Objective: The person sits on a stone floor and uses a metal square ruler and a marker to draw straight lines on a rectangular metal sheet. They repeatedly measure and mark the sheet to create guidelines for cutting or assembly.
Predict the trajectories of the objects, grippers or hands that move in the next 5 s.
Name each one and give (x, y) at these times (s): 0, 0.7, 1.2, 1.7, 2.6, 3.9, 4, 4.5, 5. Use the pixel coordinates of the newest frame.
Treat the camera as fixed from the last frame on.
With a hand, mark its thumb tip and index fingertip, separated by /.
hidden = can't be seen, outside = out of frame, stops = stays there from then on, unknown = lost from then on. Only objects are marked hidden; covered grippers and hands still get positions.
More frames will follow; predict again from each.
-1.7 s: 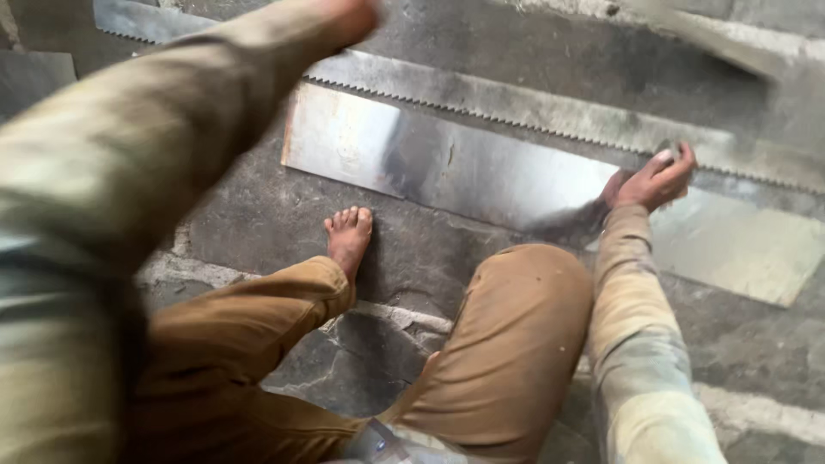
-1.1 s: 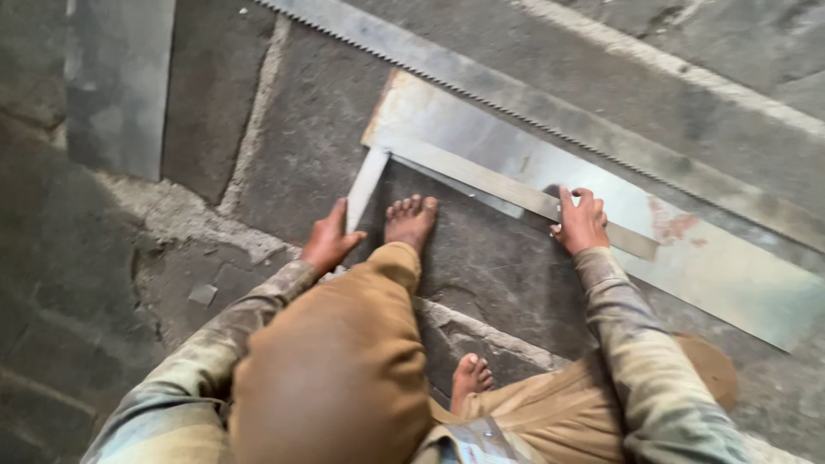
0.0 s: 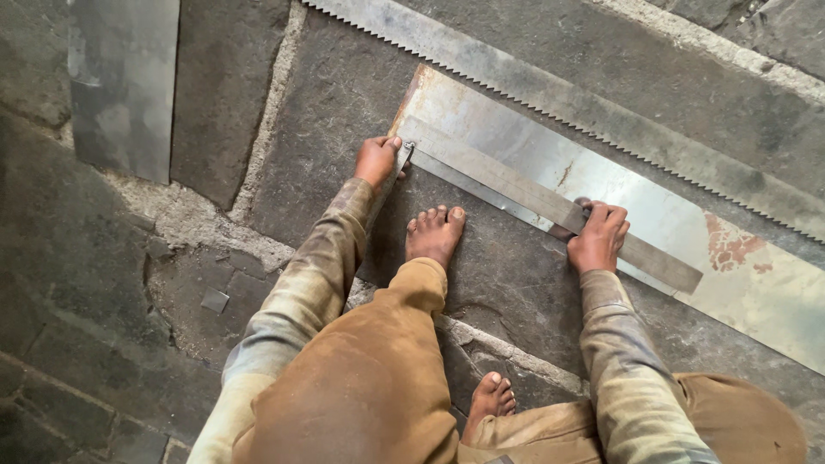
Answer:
L-shaped metal square ruler: (503, 179) (501, 183) (503, 182) (492, 176) (493, 177) (483, 207) stops
small dark marker: (585, 209) (582, 207) (584, 202) (495, 154) (489, 152) (542, 217) stops
left hand: (403, 131)/(408, 136) (399, 132)/(404, 141) (397, 136)/(402, 141) (399, 134)/(403, 141) (402, 135)/(407, 140) (395, 165)/(394, 168) stops
right hand: (578, 235)/(589, 205) (573, 242)/(583, 207) (577, 215)/(579, 196) (497, 154)/(495, 146) (514, 139)/(509, 138) (540, 254)/(527, 212) stops

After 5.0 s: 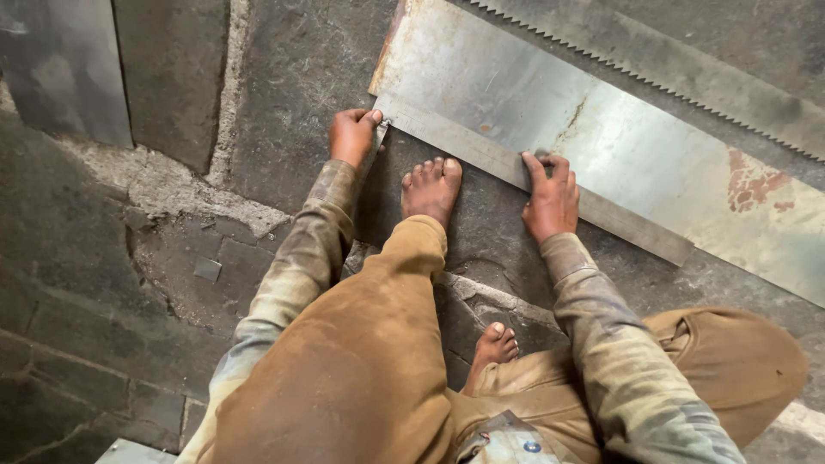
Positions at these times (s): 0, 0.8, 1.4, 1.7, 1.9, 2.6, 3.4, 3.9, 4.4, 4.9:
L-shaped metal square ruler: (487, 156) (477, 151) (471, 149) (472, 149) (470, 150) (468, 150) (469, 149) (467, 149) (466, 150) (483, 153)
small dark marker: (545, 161) (469, 112) (454, 110) (456, 113) (455, 112) (450, 111) (449, 111) (444, 113) (444, 113) (499, 67)
right hand: (539, 202)/(528, 156) (470, 121)/(469, 97) (457, 116)/(458, 108) (461, 119)/(462, 111) (459, 118)/(461, 110) (452, 117)/(453, 109) (453, 118)/(455, 110) (449, 118)/(450, 109) (448, 118)/(449, 110) (494, 82)/(497, 82)

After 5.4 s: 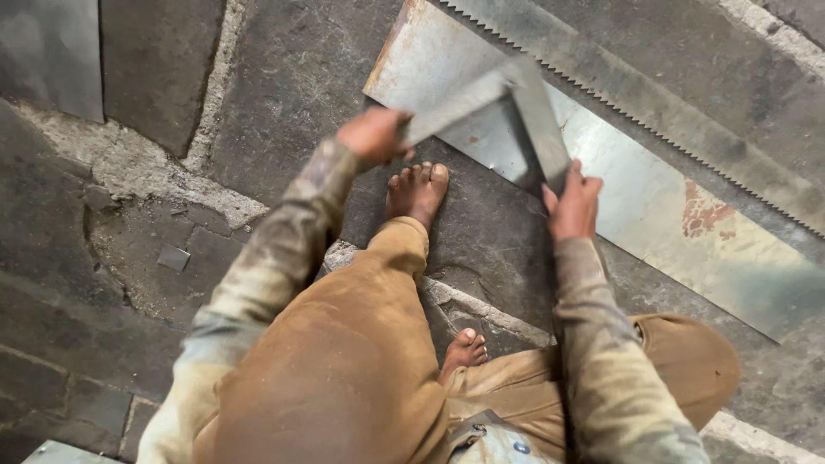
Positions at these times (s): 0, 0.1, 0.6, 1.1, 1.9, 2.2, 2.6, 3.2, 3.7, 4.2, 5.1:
L-shaped metal square ruler: (552, 155) (558, 171) (558, 175) (561, 170) (564, 168) (563, 167) (561, 114) (559, 110) (557, 169) (560, 163) (566, 184)
small dark marker: hidden hidden hidden hidden hidden hidden hidden (427, 120) (460, 92) (495, 92) hidden
left hand: (412, 149)/(410, 113) (408, 158)/(403, 128) (405, 151)/(404, 129) (408, 151)/(405, 128) (405, 145)/(404, 124) (407, 148)/(404, 126) (446, 167)/(441, 133) (441, 171)/(437, 168) (439, 167)/(431, 161) (437, 163)/(431, 156) (408, 157)/(407, 137)
right hand: (566, 163)/(568, 174) (553, 200)/(580, 186) (549, 208)/(579, 189) (552, 199)/(585, 181) (555, 197)/(588, 181) (556, 197)/(587, 183) (529, 132)/(513, 109) (433, 116)/(423, 120) (465, 91)/(457, 96) (501, 88)/(492, 91) (527, 122)/(522, 99)

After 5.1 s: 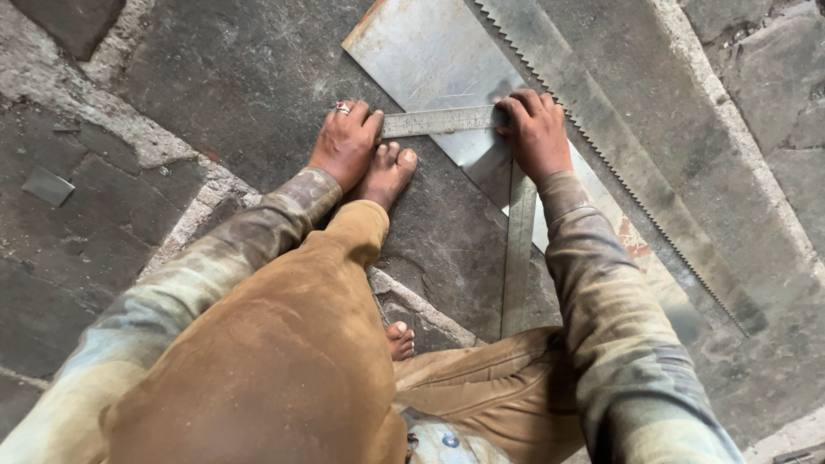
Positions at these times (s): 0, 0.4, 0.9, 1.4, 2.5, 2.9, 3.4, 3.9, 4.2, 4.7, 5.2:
L-shaped metal square ruler: (523, 200) (523, 200) (533, 132) (512, 218) (511, 182) (495, 173) (433, 163) (569, 72) (612, 95) (496, 109) (476, 193)
shiny rectangular metal sheet with rust patches: (589, 191) (589, 191) (589, 191) (589, 191) (589, 191) (595, 222) (522, 193) (522, 193) (522, 193) (459, 163) (431, 104)
left hand: (373, 135)/(376, 113) (375, 140)/(378, 119) (409, 172)/(413, 157) (404, 175)/(401, 165) (386, 97)/(383, 97) (343, 46)/(320, 18) (332, 87)/(330, 79) (430, 46)/(463, 0) (481, 165)/(519, 103) (305, 111)/(341, 71) (349, 143)/(399, 129)
right hand: (500, 130)/(501, 104) (501, 134)/(502, 108) (452, 110)/(437, 102) (443, 117)/(430, 117) (522, 217)/(528, 215) (520, 227)/(519, 184) (472, 201)/(468, 145) (549, 184)/(552, 157) (526, 161)/(566, 119) (621, 334)/(641, 332) (517, 287)/(555, 276)

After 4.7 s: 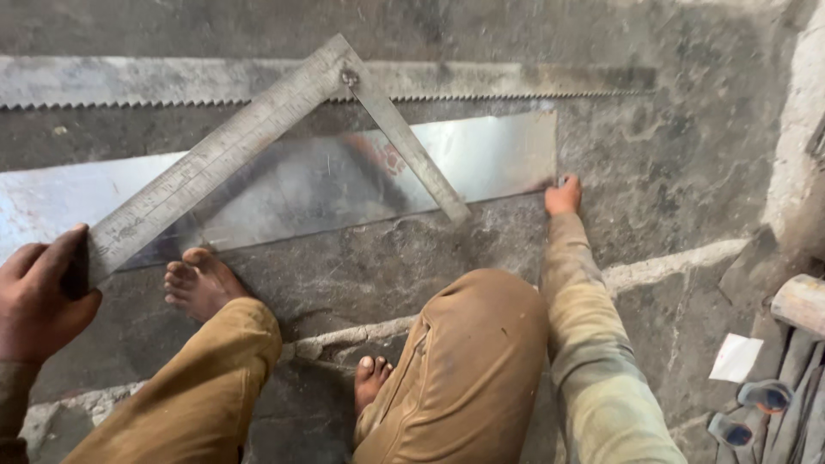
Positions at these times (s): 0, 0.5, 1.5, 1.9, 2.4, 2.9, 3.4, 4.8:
L-shaped metal square ruler: (251, 131) (306, 202) (354, 189) (360, 190) (342, 192) (348, 194) (355, 190) (365, 223)
small dark marker: hidden hidden hidden hidden (415, 160) (413, 163) (483, 133) hidden
shiny rectangular metal sheet with rust patches: (284, 191) (223, 182) stops
left hand: (98, 283)/(84, 233) (154, 272)/(177, 225) (163, 244)/(164, 208) (174, 242)/(178, 201) (179, 224)/(187, 198) (191, 224)/(191, 196) (277, 239)/(262, 243) (325, 279)/(328, 262)
right hand: (554, 178)/(568, 161) (433, 228)/(453, 191) (466, 235)/(486, 200) (483, 223)/(501, 196) (419, 164)/(416, 157) (418, 167)/(415, 159) (489, 135)/(492, 127) (465, 241)/(484, 212)

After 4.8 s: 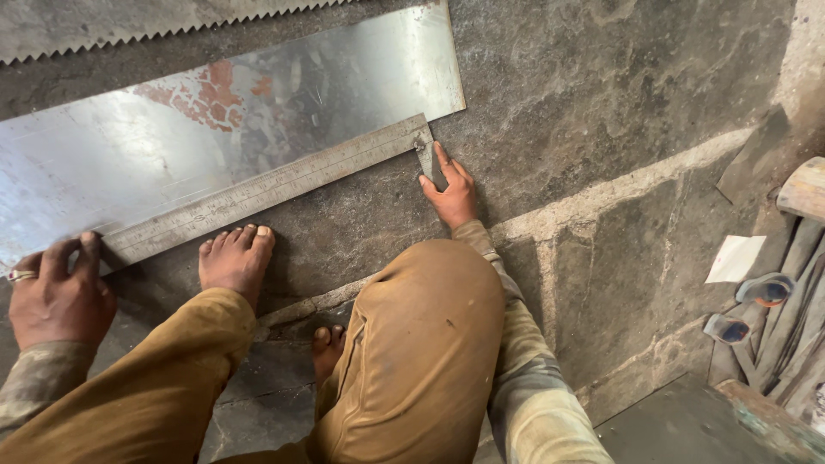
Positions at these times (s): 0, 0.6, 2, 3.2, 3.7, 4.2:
right hand: (422, 179)/(438, 142) (410, 115)/(401, 97) (417, 174)/(436, 134) (376, 123)/(374, 116) stops

